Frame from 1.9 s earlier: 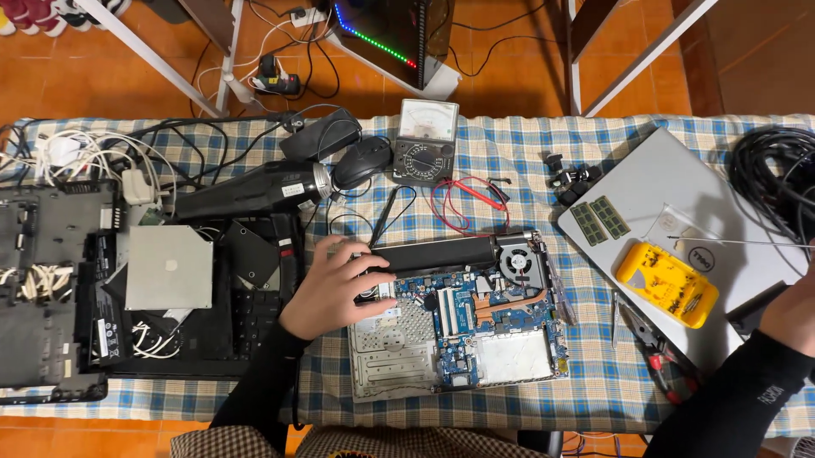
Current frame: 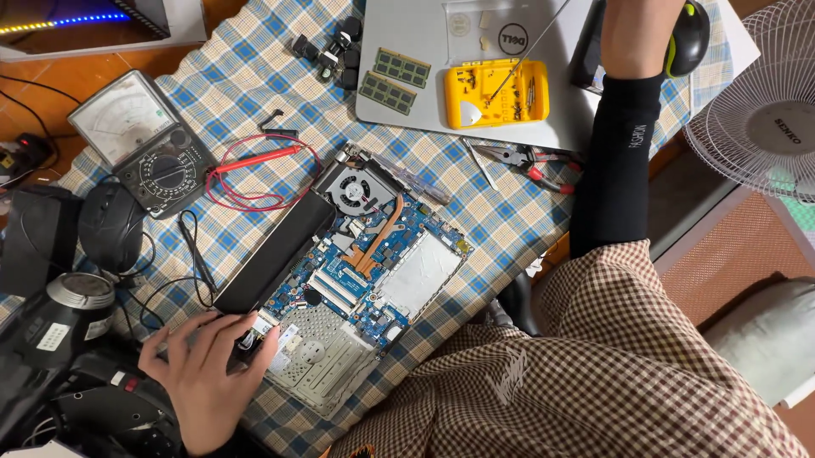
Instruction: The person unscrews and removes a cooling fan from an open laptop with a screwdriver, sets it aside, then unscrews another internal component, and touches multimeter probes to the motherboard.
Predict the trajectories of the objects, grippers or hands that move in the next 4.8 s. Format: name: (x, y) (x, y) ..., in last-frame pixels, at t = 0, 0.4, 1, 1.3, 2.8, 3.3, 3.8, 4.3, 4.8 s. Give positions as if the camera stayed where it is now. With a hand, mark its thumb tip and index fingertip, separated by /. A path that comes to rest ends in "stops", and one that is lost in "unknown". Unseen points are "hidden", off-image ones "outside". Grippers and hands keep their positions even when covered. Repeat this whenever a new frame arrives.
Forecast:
long screwdriver with red and yellow handle: hidden hidden (533, 53) (534, 56) hidden hidden hidden (477, 201) (463, 219)
left hand: (273, 335)/(248, 325) (270, 337)/(244, 330) (269, 361)/(242, 356) (271, 365)/(248, 359) (279, 328)/(255, 317) (272, 333)/(244, 328) (273, 351)/(244, 343) (269, 359)/(241, 350) (320, 405)/(280, 384)

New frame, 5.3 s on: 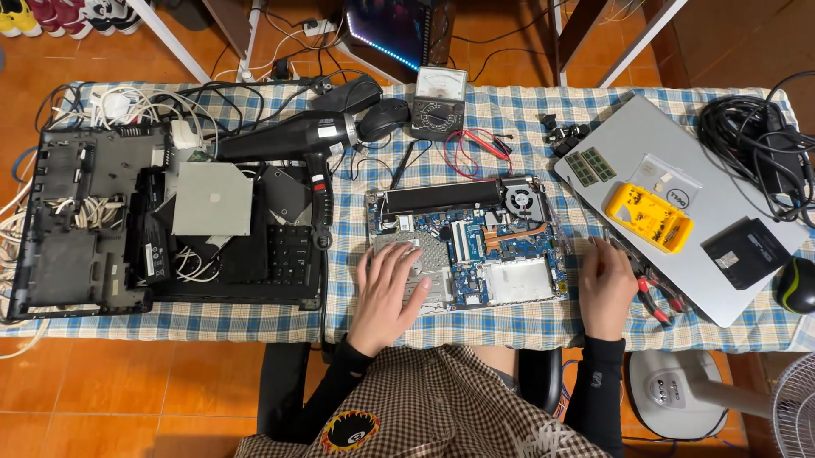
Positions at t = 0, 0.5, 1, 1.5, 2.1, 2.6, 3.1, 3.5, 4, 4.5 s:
long screwdriver with red and yellow handle: (591, 252) (587, 266) (573, 258) (573, 250) (566, 245) hidden hidden hidden hidden hidden
open laptop with exposed blue motherboard: (463, 246) (463, 246) (463, 245) (457, 241) (449, 249) stops
red multimeter probe: (485, 145) (485, 145) (485, 145) (485, 145) (485, 145) (485, 142) (514, 127) (541, 132) (567, 158) (508, 205)
black multimeter probe: (402, 164) (402, 164) (402, 164) (402, 164) (402, 164) (405, 152) (419, 142) (460, 160) (442, 174) (446, 191)
left hand: (426, 284)/(415, 251) (430, 289)/(417, 254) (429, 288)/(414, 251) (420, 270)/(403, 238) (418, 267)/(401, 238) (405, 164)/(395, 162) (420, 146)/(414, 138) (457, 146)/(463, 136) (466, 166)/(470, 163) (465, 190)/(461, 185)
right hand: (592, 249)/(597, 239) (584, 269)/(591, 262) (561, 266)/(565, 257) (558, 264)/(559, 261) (555, 248)/(557, 236) (490, 153)/(494, 141) (520, 141)/(521, 131) (553, 140)/(540, 143) (552, 151)/(559, 153) (489, 198)/(492, 203)

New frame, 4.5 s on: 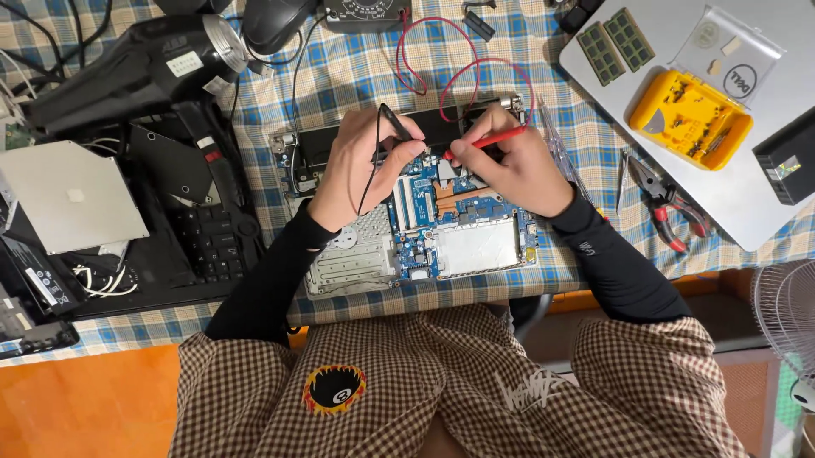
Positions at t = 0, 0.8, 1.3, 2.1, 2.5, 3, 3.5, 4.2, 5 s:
red multimeter probe: (489, 140) (474, 142) (471, 155) (473, 153) (474, 150) (474, 145) (476, 150) (478, 152) (538, 143)
black multimeter probe: (399, 129) (398, 130) (402, 140) (405, 140) (405, 140) (400, 135) (404, 141) (403, 146) (410, 140)
left hand: (422, 147)/(415, 137) (420, 152)/(410, 141) (419, 164)/(409, 155) (422, 163)/(412, 155) (423, 164)/(414, 152) (422, 157)/(413, 148) (423, 159)/(414, 153) (422, 163)/(414, 156) (436, 159)/(429, 151)
right hand: (460, 150)/(465, 154) (446, 154)/(451, 152) (443, 167)/(445, 165) (445, 167)/(446, 163) (447, 166)/(448, 162) (448, 158)/(453, 159) (447, 163)/(456, 161) (447, 164)/(458, 163) (506, 152)/(513, 141)

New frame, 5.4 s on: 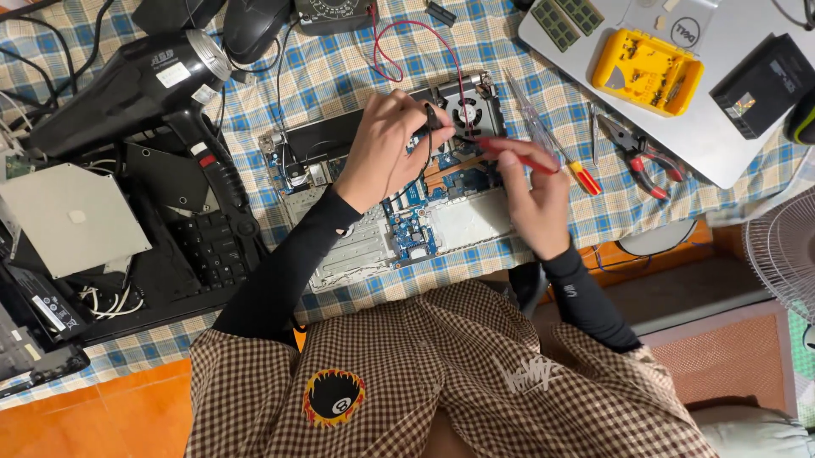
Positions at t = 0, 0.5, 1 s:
red multimeter probe: (517, 155) (473, 194) (454, 187)
right hand: (506, 156)/(494, 143) (465, 200)/(457, 177) (452, 199)/(443, 169)

